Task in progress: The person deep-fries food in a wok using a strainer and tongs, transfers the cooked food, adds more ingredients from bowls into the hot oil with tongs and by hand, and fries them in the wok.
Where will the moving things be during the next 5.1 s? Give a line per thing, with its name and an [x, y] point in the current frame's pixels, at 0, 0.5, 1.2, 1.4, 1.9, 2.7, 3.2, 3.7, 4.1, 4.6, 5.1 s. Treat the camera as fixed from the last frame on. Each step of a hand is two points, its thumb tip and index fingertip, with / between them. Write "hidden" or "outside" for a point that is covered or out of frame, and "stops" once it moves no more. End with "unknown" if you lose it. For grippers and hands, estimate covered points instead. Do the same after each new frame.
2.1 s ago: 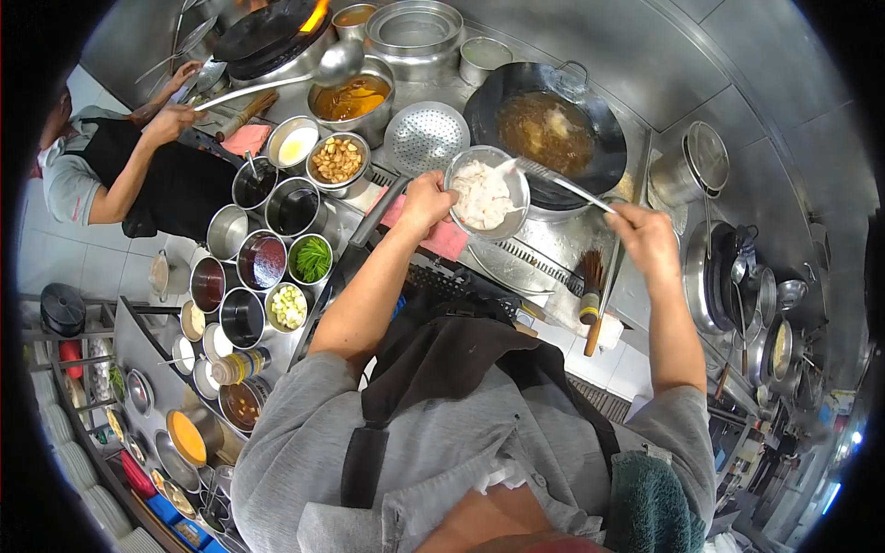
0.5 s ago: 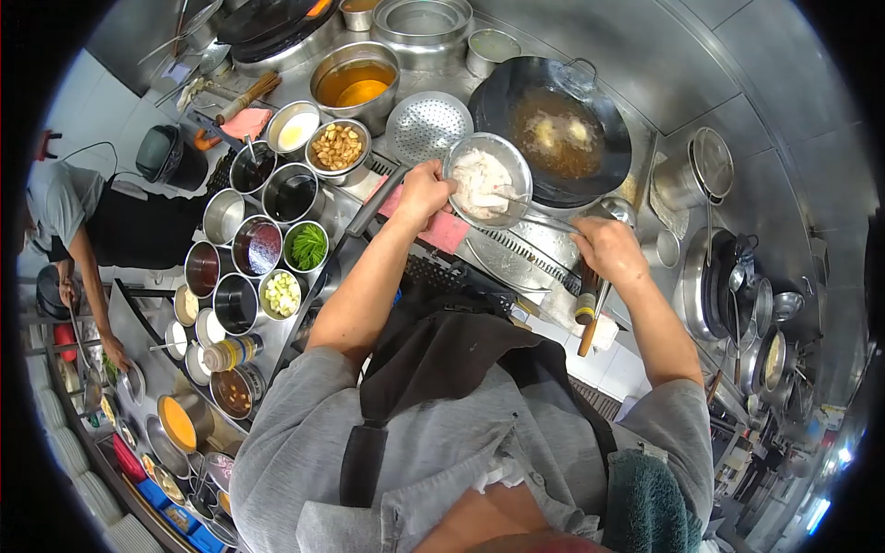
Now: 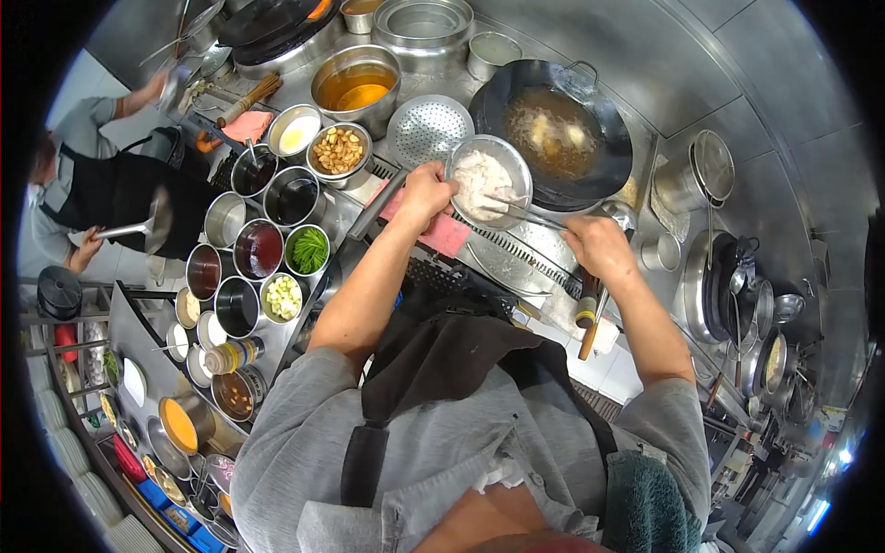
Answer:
steel mixing bowl: [487, 181] [484, 176] [474, 189] [469, 178] [490, 174] [500, 157] [492, 171] [488, 167] [507, 171] [491, 168] [492, 161]
metal tongs: [528, 213] [588, 181] [583, 127] [566, 175] [593, 171] [598, 134] [613, 91] [579, 177] [572, 186] [611, 148] [575, 165]
battered food pieces: [481, 185] [483, 180] [470, 192] [465, 182] [486, 178] [499, 161] [489, 175] [485, 171] [502, 173] [487, 170] [490, 162]
left hand: [454, 185]/[445, 185] [451, 181]/[445, 181] [438, 196]/[430, 196] [431, 191]/[422, 192] [456, 179]/[447, 180] [469, 165]/[460, 166] [459, 178]/[450, 178] [451, 178]/[441, 181] [467, 176]/[459, 179] [462, 171]/[454, 174] [454, 165]/[450, 165]
right hand: [568, 236]/[568, 226] [630, 214]/[630, 206] [609, 157]/[615, 147] [606, 202]/[612, 187] [634, 203]/[635, 192] [647, 165]/[648, 155] [637, 112]/[640, 110] [617, 203]/[620, 183] [612, 206]/[612, 198] [654, 181]/[655, 170] [619, 188]/[620, 180]

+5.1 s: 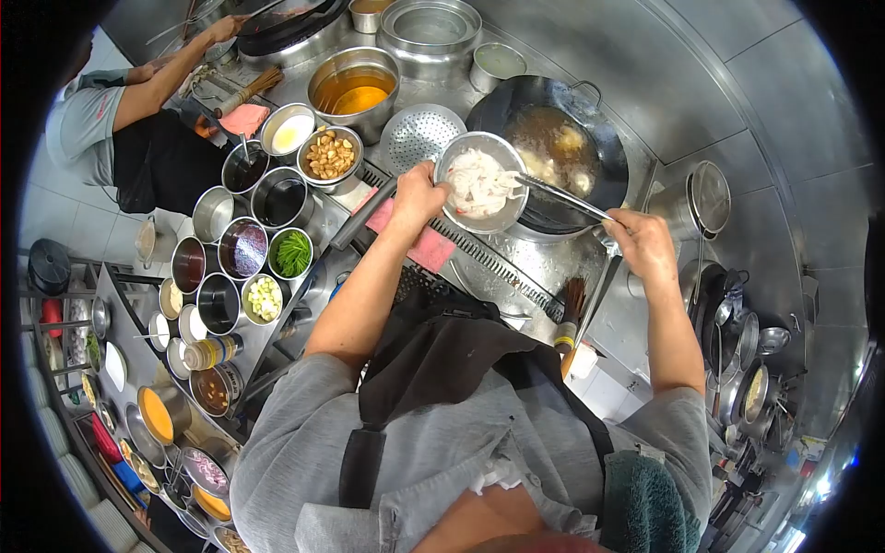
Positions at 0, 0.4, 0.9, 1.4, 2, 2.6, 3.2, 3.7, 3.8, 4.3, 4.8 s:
steel mixing bowl: [481, 182] [475, 182] [471, 179] [469, 183] [460, 194] [480, 192] [456, 200] [485, 193] [494, 200] [489, 202] [475, 196]
metal tongs: [566, 196] [578, 173] [546, 198] [585, 161] [612, 106] [567, 203] [579, 115] [532, 215] [536, 216] [541, 222] [599, 175]
battered food pieces: [478, 184] [471, 187] [467, 184] [466, 187] [459, 198] [475, 197] [455, 205] [481, 197] [489, 205] [485, 206] [471, 201]
left hand: [442, 184]/[438, 183] [442, 186]/[436, 187] [437, 184]/[426, 188] [436, 186]/[429, 188] [424, 198]/[418, 200] [443, 193]/[433, 196] [420, 205]/[414, 206] [442, 194]/[434, 196] [451, 198]/[443, 199] [452, 200]/[441, 203] [442, 195]/[432, 197]
right hand: [608, 224]/[610, 215] [628, 208]/[629, 198] [588, 219]/[590, 208] [628, 194]/[628, 185] [629, 134]/[636, 129] [608, 228]/[610, 216] [599, 138]/[602, 134] [571, 245]/[573, 233] [573, 243]/[573, 230] [572, 242]/[573, 231] [637, 215]/[638, 208]

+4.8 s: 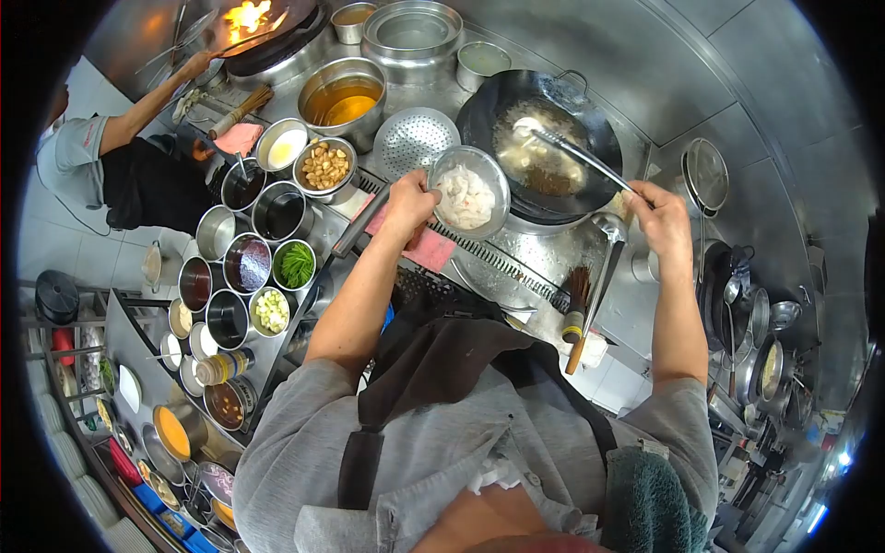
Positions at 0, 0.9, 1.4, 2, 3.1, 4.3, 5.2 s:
steel mixing bowl: [467, 192] [477, 184] [469, 195] [470, 185] [461, 195] [471, 186] [487, 180]
metal tongs: [586, 159] [540, 212] [591, 173] [564, 198] [570, 96] [604, 117] [543, 203]
battered food pieces: [463, 198] [473, 188] [467, 200] [468, 189] [461, 199] [468, 193] [483, 185]
right hand: [628, 194]/[628, 188] [579, 233]/[584, 216] [622, 200]/[624, 192] [594, 221]/[596, 205] [592, 113]/[597, 111] [636, 137]/[638, 130] [584, 223]/[582, 213]

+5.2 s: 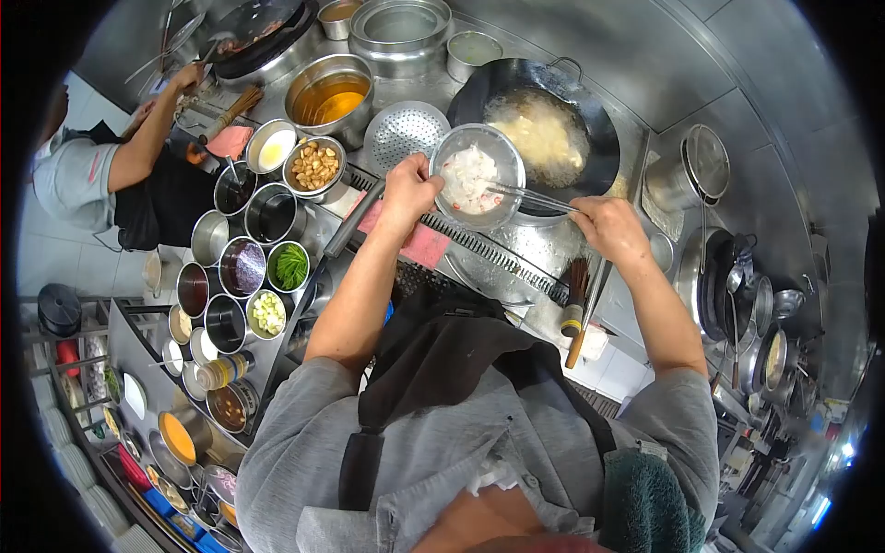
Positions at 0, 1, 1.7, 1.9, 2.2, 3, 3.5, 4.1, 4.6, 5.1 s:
steel mixing bowl: [476, 176] [430, 178] [462, 172] [456, 177] [442, 181] [481, 174] [459, 186] [448, 172] [464, 179] [437, 182]
metal tongs: [535, 198] [533, 89] [565, 128] [590, 97] [595, 90] [539, 194] [574, 101] [535, 157] [557, 160] [588, 157]
battered food pieces: [472, 181] [427, 183] [456, 178] [453, 183] [439, 186] [475, 177] [452, 193] [444, 177] [456, 184] [433, 187]
left hand: [436, 181]/[426, 185] [396, 191]/[385, 196] [428, 178]/[417, 182] [422, 184]/[411, 189] [408, 191]/[401, 194] [437, 182]/[428, 186] [422, 193]/[413, 196] [407, 188]/[398, 195] [427, 185]/[417, 188] [404, 191]/[394, 195]
right hand: [578, 217]/[576, 207] [574, 111]/[579, 95] [614, 155]/[615, 142] [628, 120]/[630, 115] [618, 101]/[620, 99] [585, 215]/[587, 206] [611, 119]/[613, 113] [579, 180]/[579, 163] [603, 182]/[604, 170] [616, 175]/[618, 169]

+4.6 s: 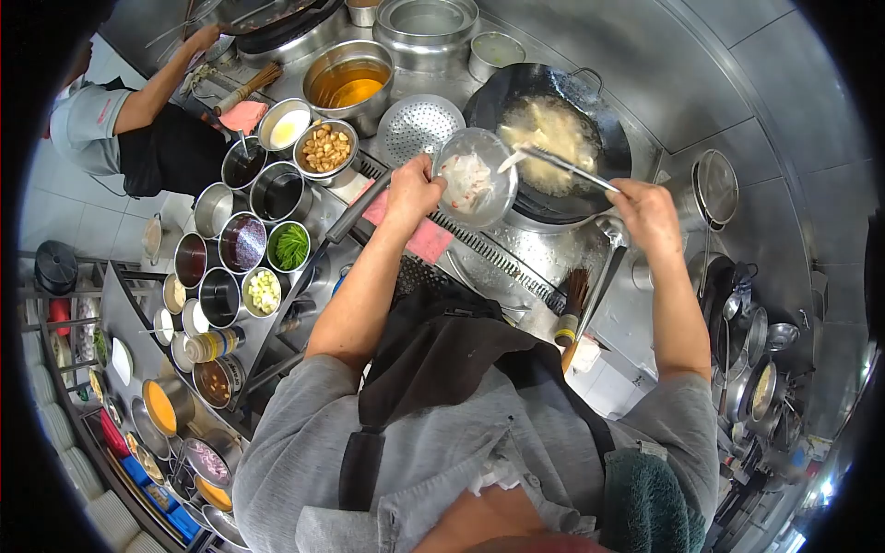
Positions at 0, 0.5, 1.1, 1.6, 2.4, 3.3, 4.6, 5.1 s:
steel mixing bowl: [474, 177] [448, 176] [436, 180] [458, 157] [462, 171] [492, 167] [472, 167] [450, 178]
metal tongs: [570, 167] [600, 168] [581, 94] [539, 188] [628, 140] [556, 179] [534, 160] [575, 90]
battered food pieces: [466, 181] [446, 180] [434, 182] [450, 162] [467, 173] [495, 169] [463, 167] [545, 134]
left hand: [437, 178]/[427, 181] [414, 182]/[403, 185] [400, 190]/[391, 194] [417, 169]/[406, 174] [427, 180]/[417, 182] [449, 173]/[439, 175] [429, 173]/[421, 174] [414, 185]/[403, 189]
right hand: [613, 194]/[615, 183] [626, 189]/[629, 184] [603, 114]/[610, 111] [574, 206]/[577, 188] [657, 163]/[659, 157] [598, 208]/[597, 194] [579, 184]/[580, 174] [600, 105]/[604, 100]

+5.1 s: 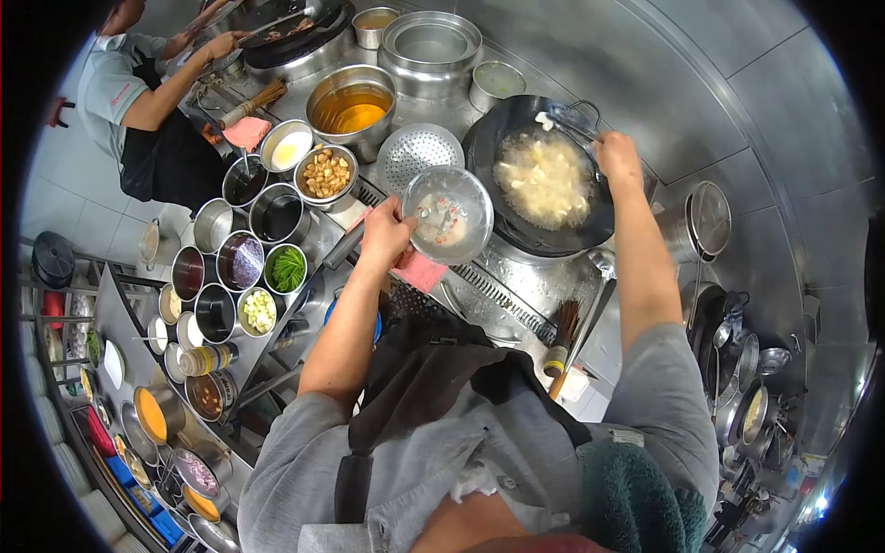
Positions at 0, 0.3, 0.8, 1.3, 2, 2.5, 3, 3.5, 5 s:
steel mixing bowl: [447, 214] [432, 206] [461, 201] [447, 192] [463, 173] [478, 168] [483, 166] [509, 166] [405, 220]
metal tongs: [573, 127] [579, 111] [486, 220] [501, 222] [515, 214] [503, 218] [512, 215] [533, 230] [657, 273]
left hand: [412, 219]/[401, 222] [391, 218]/[383, 221] [418, 211]/[408, 211] [402, 202]/[391, 204] [414, 189]/[403, 189] [426, 181]/[416, 183] [432, 182]/[419, 183] [458, 181]/[446, 184] [368, 246]/[362, 244]
right hand: [596, 143]/[601, 138] [604, 142]/[611, 133] [532, 244]/[531, 236] [543, 245]/[547, 236] [552, 247]/[557, 230] [545, 250]/[546, 236] [556, 247]/[557, 233] [555, 268]/[563, 253] [657, 297]/[651, 302]

